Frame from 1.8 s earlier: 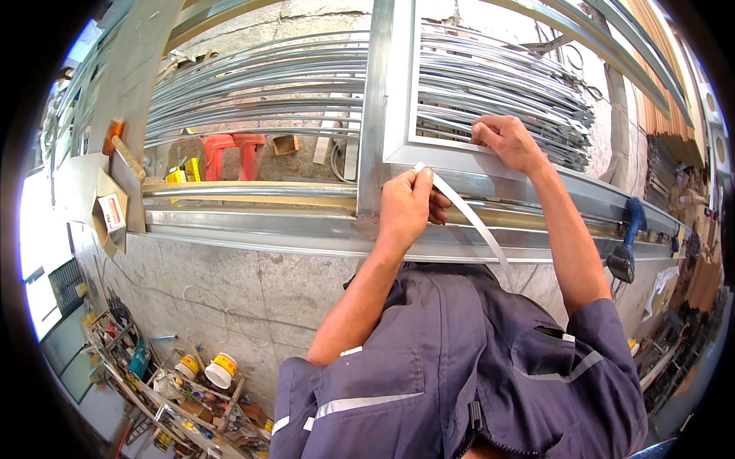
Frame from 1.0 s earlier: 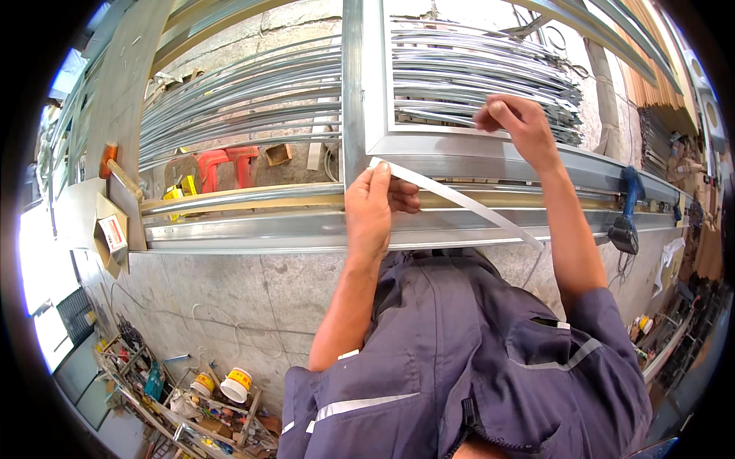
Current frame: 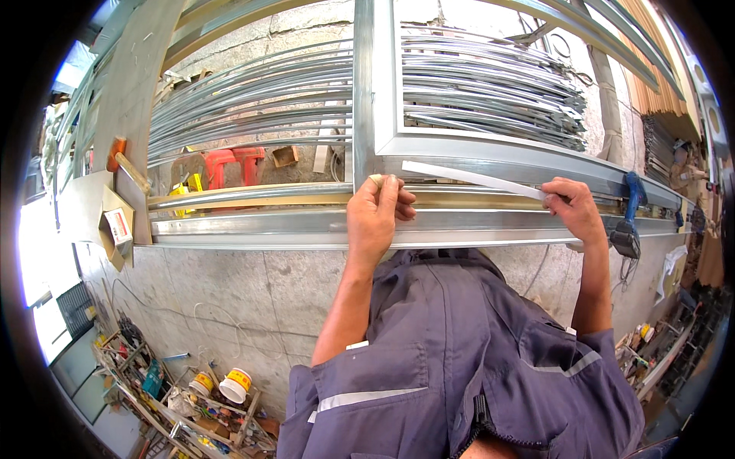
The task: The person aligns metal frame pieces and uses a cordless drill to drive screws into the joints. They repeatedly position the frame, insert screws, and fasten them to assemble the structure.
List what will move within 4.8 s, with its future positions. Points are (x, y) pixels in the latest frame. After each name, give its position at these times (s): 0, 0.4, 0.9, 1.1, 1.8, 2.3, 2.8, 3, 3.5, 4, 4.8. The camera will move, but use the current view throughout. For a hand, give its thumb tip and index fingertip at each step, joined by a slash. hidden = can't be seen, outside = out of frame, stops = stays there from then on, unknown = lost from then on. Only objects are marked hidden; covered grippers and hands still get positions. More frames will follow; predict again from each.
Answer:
white plastic strip: (488, 181) (499, 168) (499, 166) (499, 167) (500, 162) (497, 174) (500, 173) (506, 168) (512, 162) (509, 163) (514, 173)
right hand: (549, 200)/(542, 192) (556, 177)/(551, 170) (548, 170)/(546, 163) (548, 170)/(546, 163) (541, 181)/(538, 171) (544, 178)/(539, 173) (541, 179)/(537, 172) (554, 179)/(550, 173) (559, 165)/(555, 161) (550, 170)/(550, 161) (549, 167)/(550, 159)

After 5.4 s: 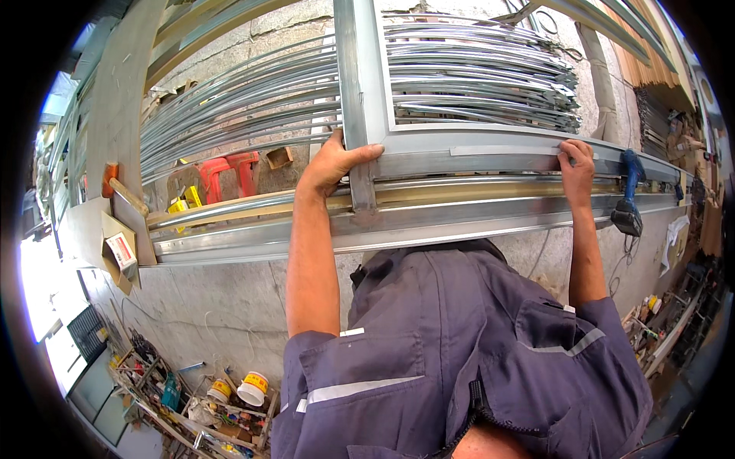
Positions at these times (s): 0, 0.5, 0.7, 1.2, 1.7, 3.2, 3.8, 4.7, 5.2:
white plastic strip: (519, 150) (530, 149) (531, 150) (538, 151) stops
blue cordless drill: (629, 190) (629, 190) (629, 190) (629, 190) (627, 191) (583, 191) (550, 207) (564, 188) (520, 46)
left hand: (379, 150)/(360, 130) (382, 155)/(362, 129) (379, 154)/(362, 129) (354, 135)/(345, 130) (382, 126)/(349, 123) (375, 153)/(377, 145) (396, 201)/(403, 192) (410, 188)/(416, 188) (450, 120)/(445, 123)
right hand: (564, 154)/(562, 145) (571, 154)/(570, 146) (570, 151)/(569, 145) (606, 166)/(608, 159) (621, 176)/(632, 176) (587, 211)/(589, 140) (547, 227)/(547, 194) (559, 213)/(561, 169) (538, 63)/(507, 46)

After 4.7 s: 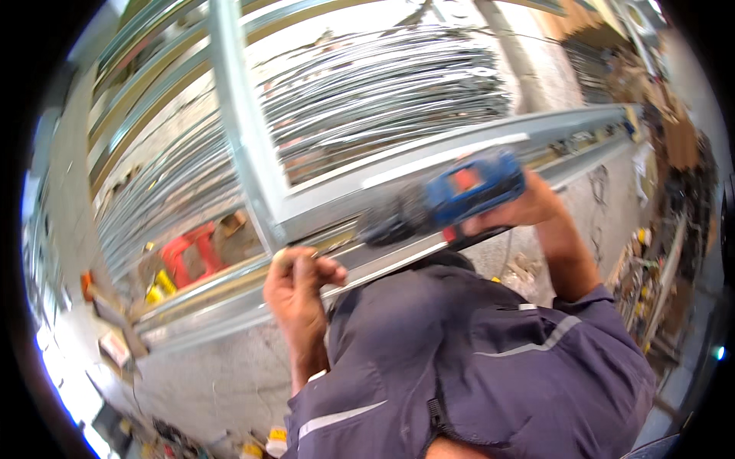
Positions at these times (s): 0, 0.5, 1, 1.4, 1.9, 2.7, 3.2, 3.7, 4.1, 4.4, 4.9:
blue cordless drill: (465, 197) (389, 59) (327, 85) (327, 93) (343, 98) (358, 108) (356, 111) (352, 112) (352, 116) stops
left hand: (301, 255)/(311, 250) (326, 173)/(327, 175) (313, 168)/(306, 168) (255, 248)/(246, 247) (266, 265)/(260, 270) (267, 268)/(260, 273) (267, 267)/(260, 271) (265, 265)/(262, 269) stops
right hand: (466, 226)/(453, 181) (412, 70)/(381, 64) (343, 73)/(305, 88) (346, 84)/(309, 93) (365, 86)/(338, 98) (379, 100)/(345, 104) (382, 101)/(344, 106) (378, 102)/(339, 110) (378, 105)/(343, 113) (376, 106)/(346, 116) (372, 109)/(343, 116)

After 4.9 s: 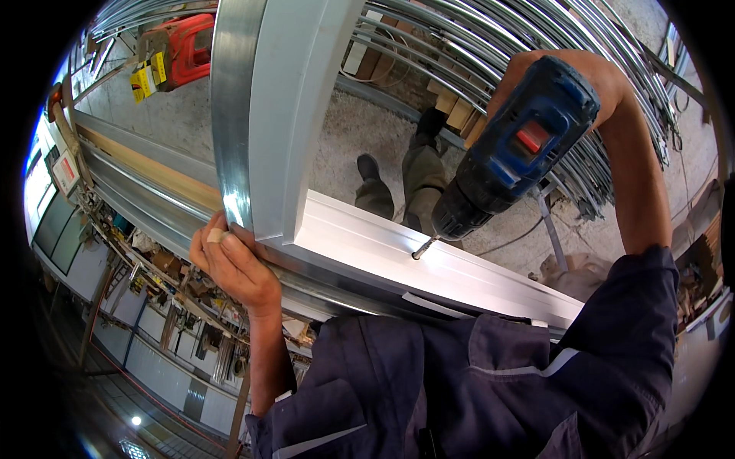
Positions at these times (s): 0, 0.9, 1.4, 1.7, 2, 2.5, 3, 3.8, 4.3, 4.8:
blue cordless drill: (520, 146) (520, 147) (521, 143) (610, 71) (666, 126) (634, 360) (545, 410) (552, 371) (549, 365) (549, 363)
left hand: (229, 237)/(225, 215) (230, 238)/(223, 214) (228, 232)/(220, 208) (235, 231)/(235, 213) (242, 220)/(238, 212) (251, 211)/(243, 201) (255, 228)/(247, 203) outside (74, 211)/(126, 114) (281, 146)/(286, 108)
right hand: (548, 160)/(509, 123) (543, 159)/(505, 123) (564, 138)/(503, 104) (607, 94)/(588, 55) (676, 131)/(662, 75) (648, 393)/(676, 313) (556, 427)/(591, 410) (557, 366)/(573, 371) (554, 362)/(567, 361) (554, 357)/(557, 350)

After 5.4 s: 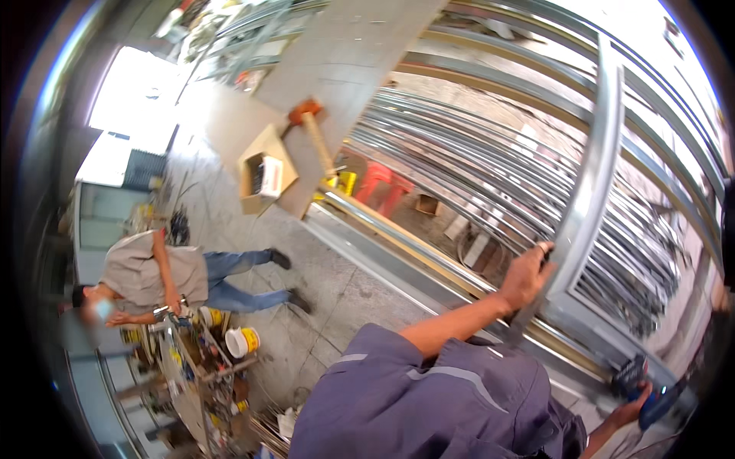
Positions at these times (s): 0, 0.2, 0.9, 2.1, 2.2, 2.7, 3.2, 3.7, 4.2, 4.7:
left hand: (553, 264)/(549, 243) (546, 254)/(543, 234) (547, 255)/(542, 236) (552, 269)/(537, 256) (552, 273)/(536, 258) (547, 279)/(533, 264) (544, 289)/(535, 266) (545, 274)/(529, 264) stops

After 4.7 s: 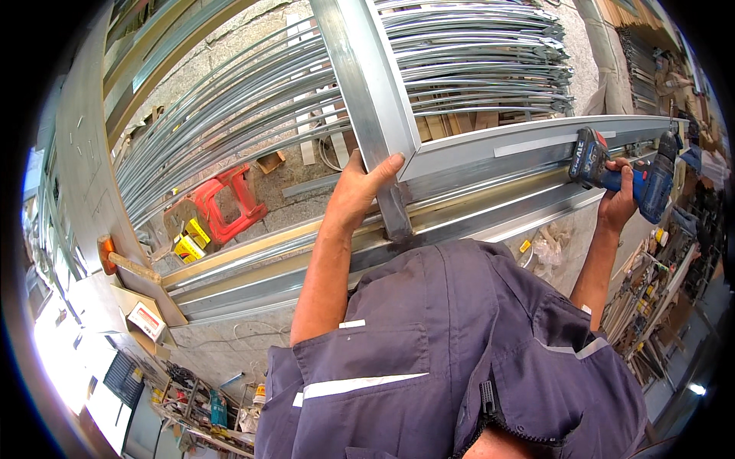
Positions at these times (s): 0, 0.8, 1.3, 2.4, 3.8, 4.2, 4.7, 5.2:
blue cordless drill: (626, 177) (624, 177) (623, 173) (441, 244) (256, 212) (263, 214) (261, 212) (259, 210)
left hand: (397, 159)/(380, 152) (408, 169)/(389, 149) (384, 141)/(375, 151) (376, 278)/(361, 224) (242, 190)/(270, 181) (249, 189)/(278, 182) (249, 186)/(280, 185) (251, 183)/(274, 177)
right hand: (626, 167)/(636, 161) (625, 167)/(635, 161) (624, 164)/(634, 157) (418, 266)/(445, 203) (395, 73)/(407, 79) (401, 71)/(407, 78) stops

